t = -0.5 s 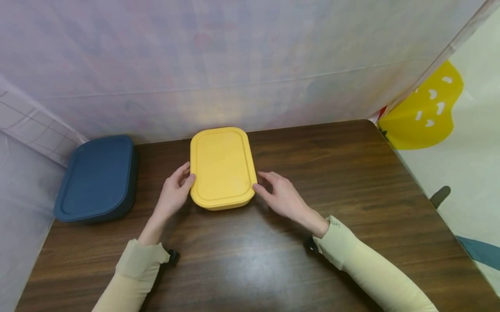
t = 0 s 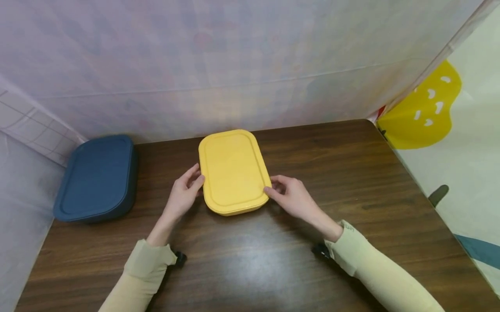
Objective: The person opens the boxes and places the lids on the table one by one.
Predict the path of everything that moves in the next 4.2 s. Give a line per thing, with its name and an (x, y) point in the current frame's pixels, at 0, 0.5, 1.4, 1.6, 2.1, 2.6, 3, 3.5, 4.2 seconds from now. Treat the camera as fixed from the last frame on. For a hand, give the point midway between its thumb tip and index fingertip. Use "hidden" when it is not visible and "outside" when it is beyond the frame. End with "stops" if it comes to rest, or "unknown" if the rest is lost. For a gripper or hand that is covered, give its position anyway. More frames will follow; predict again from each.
yellow lid: (234, 170) (248, 175) (250, 173) (250, 174) (248, 171) (249, 169) (249, 169) (252, 168) (265, 158)
yellow box: (241, 211) (254, 219) (256, 217) (256, 217) (256, 214) (258, 213) (258, 213) (258, 213) (231, 186)
left hand: (210, 169) (224, 172) (227, 173) (227, 173) (224, 172) (226, 172) (226, 172) (226, 173) (231, 174)
right hand: (272, 185) (287, 190) (292, 189) (292, 188) (291, 186) (292, 181) (292, 181) (294, 180) (306, 176)

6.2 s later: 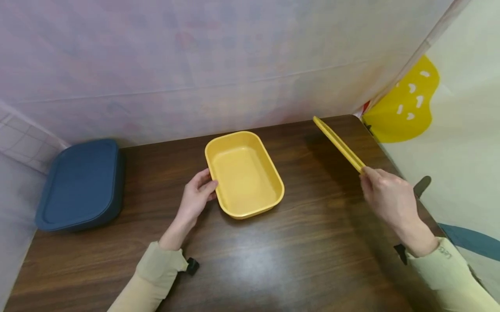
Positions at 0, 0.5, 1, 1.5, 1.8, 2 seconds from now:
yellow box: hidden (244, 174) (249, 175) (257, 175) (267, 172) (279, 171)

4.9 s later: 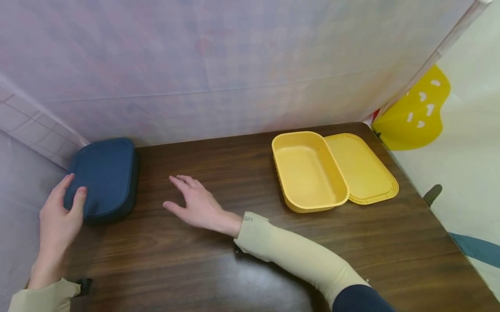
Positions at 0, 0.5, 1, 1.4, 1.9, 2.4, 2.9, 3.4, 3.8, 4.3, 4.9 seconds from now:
dark blue lid: (102, 176) (102, 176) (102, 179) (116, 181) (147, 182) (180, 184) (209, 189) (225, 191) stops
dark blue box: (115, 216) (115, 216) (110, 218) (125, 220) (155, 223) (185, 228) hidden hidden hidden hidden hidden
left hand: (90, 178) (71, 189) (76, 190) (92, 191) (127, 192) (160, 192) (188, 195) (202, 196) stops
right hand: (178, 188) (145, 193) (142, 193) (155, 193) (187, 189) (219, 193) (249, 200) (264, 207) stops

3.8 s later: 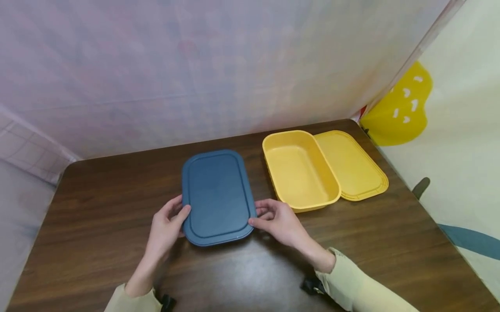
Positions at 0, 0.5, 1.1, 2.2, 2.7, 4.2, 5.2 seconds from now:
dark blue lid: (218, 197) (218, 195) (214, 196) (211, 196) (211, 193) (159, 176) (98, 181)
left hand: (196, 199) (195, 201) (193, 201) (189, 200) (189, 196) (135, 193) (94, 206)

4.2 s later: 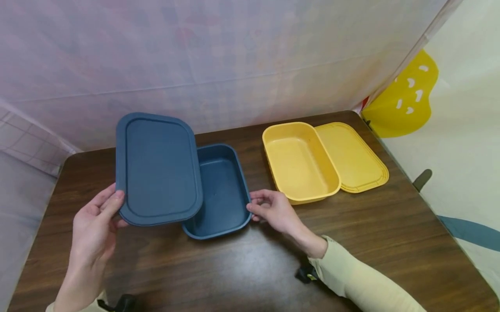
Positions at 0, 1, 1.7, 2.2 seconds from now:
dark blue lid: (159, 169) (97, 174) (115, 182) (116, 195)
left hand: (134, 186) (94, 199) (133, 205) (151, 211)

